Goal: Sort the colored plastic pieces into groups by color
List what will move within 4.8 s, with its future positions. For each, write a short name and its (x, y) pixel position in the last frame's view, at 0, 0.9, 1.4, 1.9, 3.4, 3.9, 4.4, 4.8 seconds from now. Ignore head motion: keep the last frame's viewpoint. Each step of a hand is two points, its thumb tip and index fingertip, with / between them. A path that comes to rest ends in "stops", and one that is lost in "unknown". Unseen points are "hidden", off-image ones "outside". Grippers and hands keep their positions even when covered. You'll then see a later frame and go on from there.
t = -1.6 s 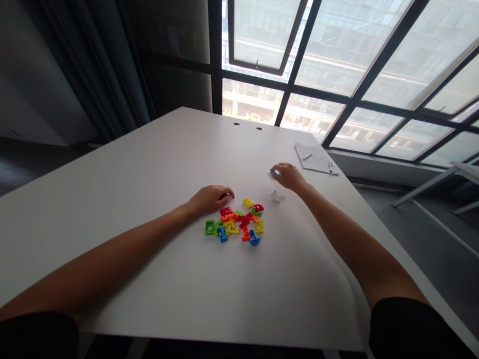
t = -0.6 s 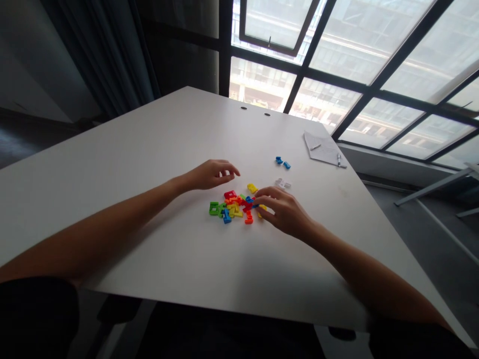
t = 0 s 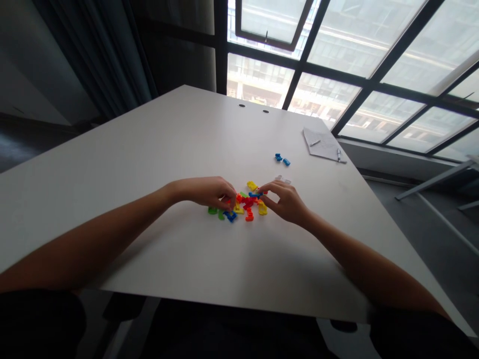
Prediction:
blue plastic piece: (254, 194) (259, 192) (285, 162) (287, 159) hidden hidden hidden hidden
blue plastic piece: (231, 215) (252, 193) (280, 162) (281, 158) hidden hidden hidden hidden
yellow plastic piece: (252, 185) (252, 185) (252, 185) (252, 185) (255, 152) stops
left hand: (231, 210)/(229, 212) (247, 180)/(248, 178) (225, 176)/(226, 177) stops
right hand: (261, 197)/(257, 196) (255, 198)/(257, 192) (284, 164)/(283, 162) (284, 160)/(286, 157) (257, 154)/(253, 145) (235, 172)/(234, 173) (239, 217)/(236, 209) (235, 223)/(230, 213)

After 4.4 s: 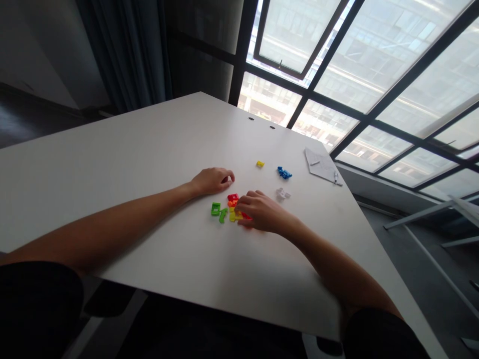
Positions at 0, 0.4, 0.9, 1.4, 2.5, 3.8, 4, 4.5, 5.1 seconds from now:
bunch of yellow plastic pieces: (235, 215) (235, 219) (236, 220) (259, 172) stops
yellow plastic piece: (264, 220) (264, 220) (264, 220) (264, 220) (264, 221) (261, 177) (260, 172) stops
red plastic piece: (251, 209) (251, 209) (251, 209) (251, 209) (251, 209) (251, 209) (251, 209) (252, 191) (235, 156)
right hand: (239, 223)/(237, 215) (235, 228)/(231, 218) (236, 228)/(229, 216) (258, 177)/(257, 169) (263, 228)/(267, 221) (254, 184)/(253, 183) (247, 203)/(248, 198) (254, 194)/(248, 192) (239, 157)/(235, 154)

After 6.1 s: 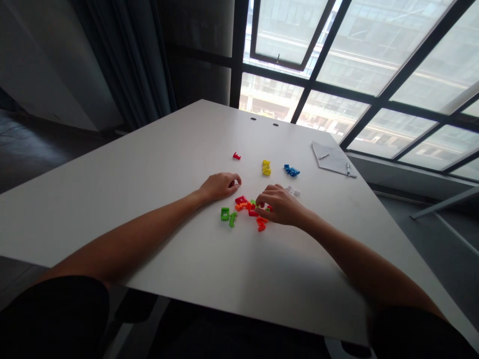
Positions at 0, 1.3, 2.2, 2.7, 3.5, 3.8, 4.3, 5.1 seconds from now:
red plastic piece: (253, 212) (237, 160) stops
red plastic piece: (272, 208) (272, 208) (270, 195) (236, 166) (237, 162) stops
red plastic piece: (241, 200) (241, 200) (241, 200) (241, 200) (241, 200) (239, 198) (238, 167) (239, 164)
left hand: (237, 186)/(239, 185) (235, 186)/(238, 186) (236, 186)/(238, 185) (236, 186)/(239, 185) (238, 187)/(239, 186) (237, 186)/(240, 185) (237, 186)/(237, 186) (219, 183)/(220, 182)
right hand: (256, 210)/(259, 210) (242, 157)/(240, 157) (271, 199)/(265, 195) (238, 168)/(235, 167) (245, 194)/(240, 195) (243, 201)/(238, 200) (240, 170)/(240, 168) (273, 207)/(271, 203)

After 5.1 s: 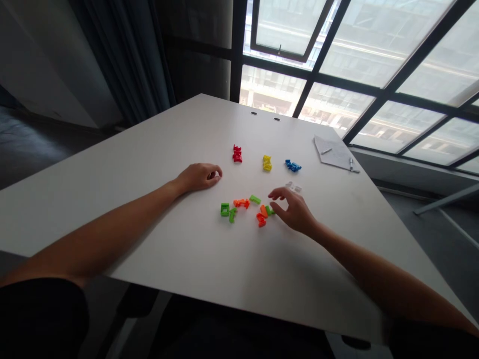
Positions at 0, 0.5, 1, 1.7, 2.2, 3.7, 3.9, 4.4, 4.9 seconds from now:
orange plastic piece: (246, 203) (246, 203) (247, 193) (255, 184) stops
orange plastic piece: (238, 203) (238, 205) (241, 197) (251, 197) stops
green plastic piece: (270, 210) (272, 211) (273, 216) (274, 212) (272, 233) (268, 233) (258, 231) (244, 221) (244, 221)
left hand: (218, 178)/(220, 178) (242, 204)/(241, 203) (247, 193)/(244, 192) (238, 189)/(239, 191) stops
right hand: (273, 203)/(271, 198) (276, 216)/(270, 212) (274, 221)/(272, 217) (273, 216)/(269, 213) (277, 223)/(274, 225) (270, 237)/(269, 234) (262, 236)/(256, 230) (264, 208)/(261, 203) (253, 185)/(248, 180)

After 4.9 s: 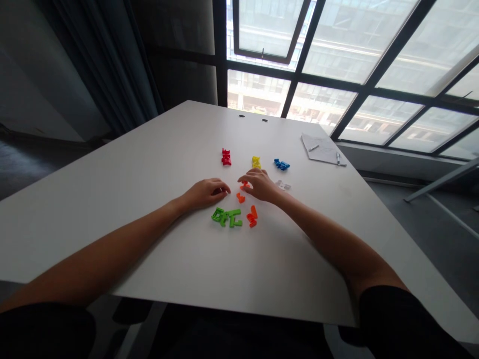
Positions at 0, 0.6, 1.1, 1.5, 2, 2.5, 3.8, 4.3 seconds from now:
orange plastic piece: (245, 185) (256, 179) stops
orange plastic piece: (240, 198) (240, 198) (242, 196) (255, 184) stops
orange plastic piece: (254, 211) (254, 211) (254, 211) (254, 211) (254, 211) (260, 192) (259, 187) (259, 187)
orange plastic piece: (251, 220) (251, 220) (251, 220) (251, 220) (251, 220) (251, 220) (251, 220) (259, 196)
right hand: (243, 186)/(238, 181) (254, 181)/(249, 176) (243, 217)/(237, 202) (254, 198)/(253, 190) (262, 217)/(253, 210) (264, 197)/(262, 198) (249, 229)/(249, 218) (260, 201)/(259, 198)

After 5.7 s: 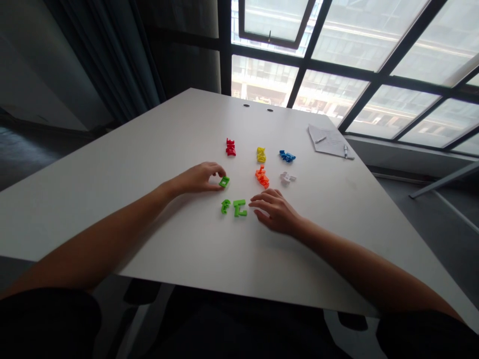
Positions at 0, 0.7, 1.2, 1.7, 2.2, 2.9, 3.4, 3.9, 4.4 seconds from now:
square green plastic piece: (224, 182) (228, 168) stops
green plastic piece: (225, 206) (225, 206) (225, 206) (224, 175) stops
green plastic piece: (239, 202) (239, 202) (239, 202) (239, 202) (239, 202) (237, 196) (223, 181) stops
green plastic piece: (240, 212) (240, 212) (240, 212) (240, 212) (240, 212) (240, 212) (240, 212) (236, 212) (243, 180)
left hand: (225, 189)/(225, 180) (225, 185)/(226, 177) (221, 221)/(227, 201) (223, 183)/(225, 170) (223, 183)/(227, 173) (233, 198)/(229, 197) (219, 183)/(215, 181) (212, 176)/(206, 178) (214, 174)/(210, 176)
right hand: (256, 212)/(248, 210) (256, 212)/(249, 209) (256, 211)/(249, 206) (256, 211)/(249, 208) (257, 210)/(249, 210) (256, 212)/(249, 211) (256, 213)/(248, 212) (248, 231)/(237, 223) (247, 197)/(242, 188)

